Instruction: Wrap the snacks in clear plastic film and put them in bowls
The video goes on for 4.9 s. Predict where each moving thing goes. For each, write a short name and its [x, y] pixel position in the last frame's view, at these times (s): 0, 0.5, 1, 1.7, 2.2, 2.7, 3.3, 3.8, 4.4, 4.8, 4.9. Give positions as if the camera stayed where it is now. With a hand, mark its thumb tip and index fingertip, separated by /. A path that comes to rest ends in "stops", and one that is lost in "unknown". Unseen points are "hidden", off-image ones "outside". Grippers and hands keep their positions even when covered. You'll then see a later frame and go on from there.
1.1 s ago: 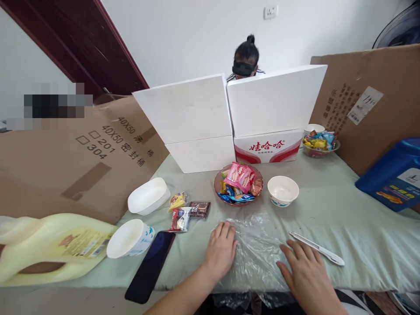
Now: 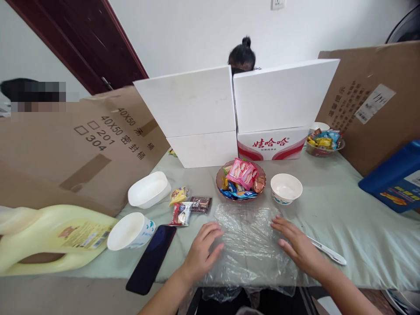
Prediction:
clear plastic film sheet: [248, 249] [247, 257] [249, 234] [248, 233] [248, 233] [251, 235] [250, 237] [248, 234] [244, 235] stops
left hand: [220, 245]/[224, 235] [210, 275]/[220, 277] [217, 227]/[218, 221] [256, 243]/[259, 224] [258, 244]/[259, 223] [212, 256]/[221, 250] [212, 230]/[213, 231] [212, 227]/[214, 227] [252, 254]/[250, 229] [252, 257]/[250, 230] [247, 250]/[247, 232]
right hand: [277, 244]/[270, 227] [287, 279]/[282, 284] [278, 232]/[280, 220] [285, 229]/[287, 216] [256, 242]/[257, 218] [287, 263]/[281, 249] [287, 243]/[284, 242] [280, 231]/[278, 226] [279, 231]/[277, 228] [281, 253]/[276, 238] [281, 269]/[274, 247]

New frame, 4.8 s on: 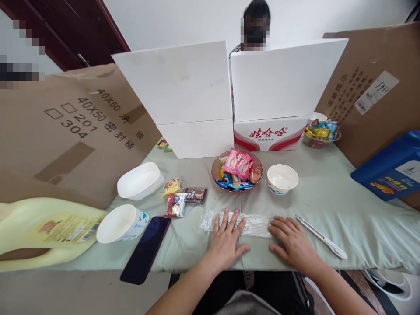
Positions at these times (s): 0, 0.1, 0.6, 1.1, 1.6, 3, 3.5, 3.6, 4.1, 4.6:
clear plastic film sheet: [241, 225] [242, 227] [260, 249] [248, 230] [245, 231] [252, 252] [248, 237] [247, 236] [253, 232] [246, 241]
left hand: [247, 244]/[246, 219] [243, 238]/[243, 221] [252, 270]/[268, 269] [242, 252]/[244, 222] [244, 241]/[246, 232] [251, 241]/[257, 231] [241, 236]/[251, 213] [238, 232]/[250, 212] [246, 236]/[252, 219] [233, 225]/[240, 213]
right hand: [276, 240]/[272, 226] [275, 255]/[269, 235] [292, 287]/[279, 296] [245, 215]/[241, 210] [243, 217]/[239, 208] [260, 271]/[250, 273] [250, 227]/[248, 225] [250, 226]/[249, 225] [265, 216]/[263, 215] [253, 241]/[244, 238]

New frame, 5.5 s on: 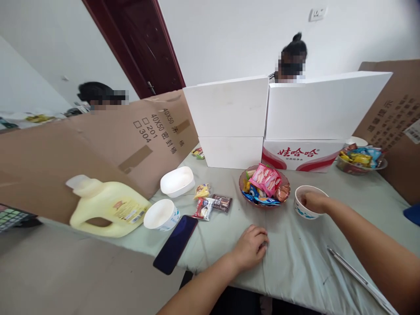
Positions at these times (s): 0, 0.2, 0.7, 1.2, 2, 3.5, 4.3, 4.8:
clear plastic film sheet: [221, 203] [221, 203] [245, 213] [276, 243] [279, 241] [282, 242] [290, 250] [280, 251]
dark brown snack packet: [222, 203] [222, 203] [242, 213] [277, 244] [278, 242] [281, 247] [284, 248] [280, 236]
left hand: [264, 248]/[270, 245] [234, 222]/[245, 215] [241, 214]/[244, 204] [268, 230]/[271, 228] [272, 245]/[274, 238] [255, 239]/[261, 242] [285, 262]/[285, 244] [273, 238]/[277, 230]
right hand: [299, 183]/[300, 182] [315, 207]/[311, 205] [334, 266]/[330, 254] [335, 263]/[330, 254] [325, 254]/[322, 244] [306, 248]/[303, 251] [310, 274]/[305, 247] [306, 281]/[303, 242]

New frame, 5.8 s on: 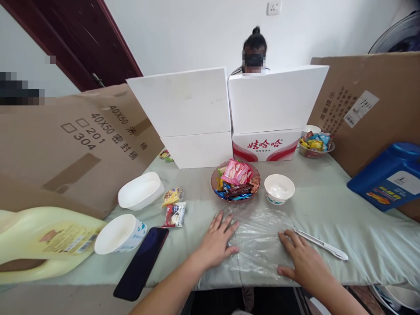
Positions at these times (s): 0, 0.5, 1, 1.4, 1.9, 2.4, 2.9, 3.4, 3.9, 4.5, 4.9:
clear plastic film sheet: [253, 245] [248, 250] [243, 261] [240, 262] [258, 254] [250, 264] [248, 241] [248, 238] [246, 239] [244, 240] [241, 243]
left hand: [237, 251]/[239, 226] [247, 250]/[248, 224] [231, 221]/[226, 221] [204, 216]/[207, 214] [239, 249]/[238, 226] [204, 290]/[224, 291] [213, 243]/[212, 256] [212, 230]/[213, 226] [250, 243]/[252, 225] [260, 265]/[255, 224] [214, 256]/[209, 226]
right hand: [285, 266]/[279, 236] [249, 243]/[249, 220] [252, 252]/[257, 221] [253, 252]/[258, 222] [278, 238]/[281, 221] [297, 311]/[277, 279] [287, 257]/[286, 263] [284, 234]/[285, 220] [281, 234]/[277, 226] [253, 247]/[252, 222] [266, 253]/[269, 222]

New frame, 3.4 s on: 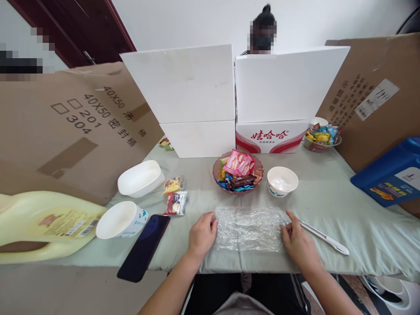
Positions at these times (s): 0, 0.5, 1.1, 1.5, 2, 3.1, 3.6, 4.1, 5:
clear plastic film sheet: [249, 228] [247, 229] [245, 230] [242, 232] [251, 231] [251, 222] [252, 225] [265, 252] [259, 231]
left hand: [213, 220]/[215, 216] [251, 233]/[254, 216] [260, 253]/[257, 215] [215, 244]/[211, 215] [211, 247]/[217, 251] [225, 214]/[229, 207] [236, 236]/[236, 216] [263, 288]/[276, 276] [255, 265]/[263, 247]
right hand: [285, 225]/[286, 212] [282, 225]/[278, 217] [254, 236]/[253, 213] [266, 242]/[271, 213] [288, 257]/[282, 251] [274, 220]/[274, 212] [272, 252]/[278, 221] [302, 292]/[292, 296] [258, 218]/[256, 211]

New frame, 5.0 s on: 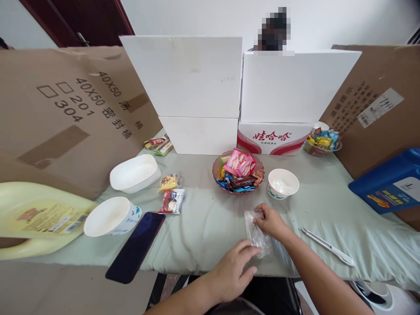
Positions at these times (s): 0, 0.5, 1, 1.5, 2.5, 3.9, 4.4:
small white paper bowl: [283, 184] [283, 184] [283, 184] [283, 184] [283, 184] [279, 184] [332, 169]
left hand: [253, 269]/[262, 251] [254, 229]/[257, 226] [257, 234]/[262, 223] [256, 237]/[262, 232] [248, 230]/[259, 218] [246, 231]/[252, 226] [248, 227]/[252, 225]
right hand: [257, 220]/[255, 212] [261, 227]/[262, 210] [261, 268]/[253, 245] [270, 268]/[263, 258] [262, 222]/[260, 222] [267, 185]/[271, 188] [330, 173]/[327, 171]

